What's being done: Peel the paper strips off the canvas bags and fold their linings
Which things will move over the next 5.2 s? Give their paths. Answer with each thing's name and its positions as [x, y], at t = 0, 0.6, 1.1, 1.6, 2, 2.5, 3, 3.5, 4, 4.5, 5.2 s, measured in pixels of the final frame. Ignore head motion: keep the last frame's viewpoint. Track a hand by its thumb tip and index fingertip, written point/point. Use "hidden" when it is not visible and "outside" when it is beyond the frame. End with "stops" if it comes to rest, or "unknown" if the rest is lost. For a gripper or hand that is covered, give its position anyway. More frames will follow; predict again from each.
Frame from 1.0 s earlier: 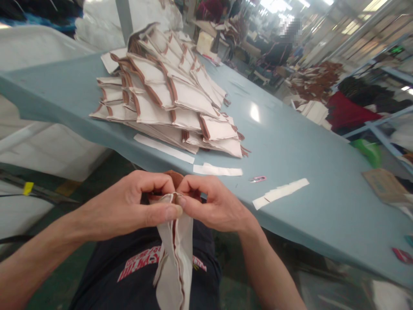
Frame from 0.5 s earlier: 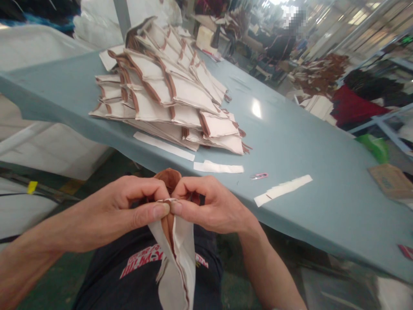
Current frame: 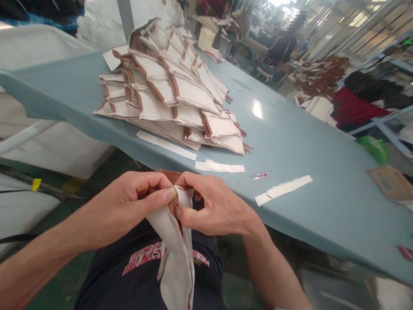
white canvas bag with brown lining: [176, 241] [176, 236] [176, 232] [175, 232] [174, 235] [171, 232] [172, 228] [180, 227] [185, 232] [185, 228] [178, 224]
left hand: [178, 193]/[166, 215] [181, 191]/[160, 201] [176, 189]/[169, 201] [176, 186]/[169, 200] [170, 188]/[167, 199] [157, 182]/[157, 199] [167, 188]/[163, 203] [158, 204]/[182, 191] [160, 203]/[191, 189] [167, 186]/[177, 194] [176, 177]/[162, 198]
right hand: [174, 209]/[181, 201] [165, 225]/[181, 202] [159, 221]/[182, 196] [165, 204]/[196, 196] [168, 198]/[187, 198] [175, 193]/[187, 192] [168, 196]/[175, 199] [178, 183]/[185, 200] [182, 178]/[190, 198] [171, 195]/[198, 204] [190, 191]/[198, 198]

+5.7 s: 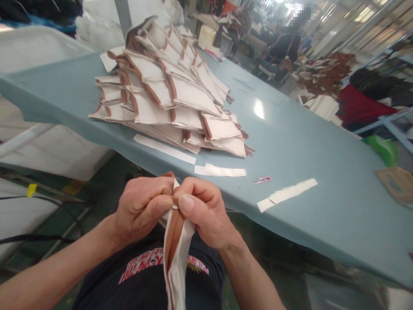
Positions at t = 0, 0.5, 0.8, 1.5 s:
right hand: [167, 201]/[180, 214] [168, 204]/[177, 220] [173, 208]/[180, 222] [169, 220]/[180, 229]

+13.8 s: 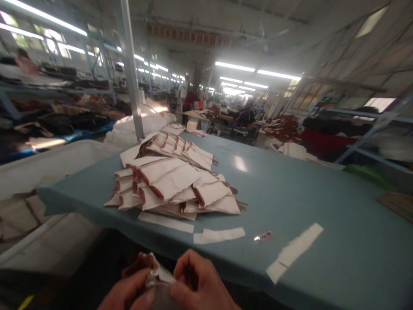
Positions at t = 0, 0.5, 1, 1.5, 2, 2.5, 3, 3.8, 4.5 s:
white canvas bag with brown lining: [154, 280] [151, 294] outside outside outside outside outside outside outside
right hand: [156, 302]/[169, 286] [134, 306]/[166, 290] outside/[170, 306] outside outside [148, 305]/outside outside outside outside

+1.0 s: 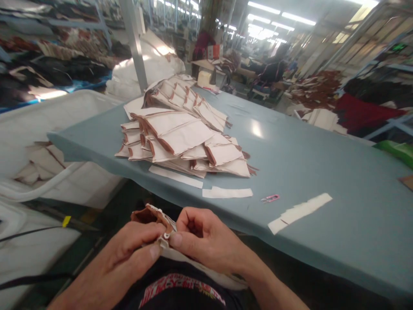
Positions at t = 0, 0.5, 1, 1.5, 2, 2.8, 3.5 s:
white canvas bag with brown lining: [171, 247] [161, 245] [176, 266] [180, 271] [173, 269] [172, 287] [160, 260]
left hand: [163, 242]/[169, 257] [160, 240]/[161, 257] [171, 252]/[168, 269] [176, 243]/[164, 270] [164, 257]/[161, 281] [157, 263]/[143, 299] [155, 241]/[156, 263]
right hand: [149, 247]/[182, 240] [159, 243]/[177, 248] [163, 247]/[185, 257] [162, 237]/[185, 255] [164, 245]/[179, 262] [152, 259]/[159, 267] [156, 253]/[166, 256]

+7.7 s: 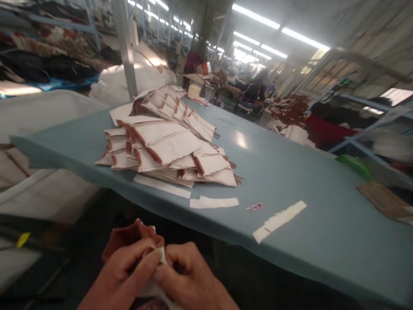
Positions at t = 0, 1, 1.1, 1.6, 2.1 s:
white canvas bag with brown lining: [150, 267] [143, 296] [140, 297] [143, 300] [140, 293]
left hand: [157, 248]/[155, 274] [139, 301]/outside [136, 303]/outside [126, 302]/outside outside
right hand: [139, 281]/[172, 289] outside/[128, 291] outside/[132, 302] [126, 302]/[140, 309] [130, 288]/[146, 301]

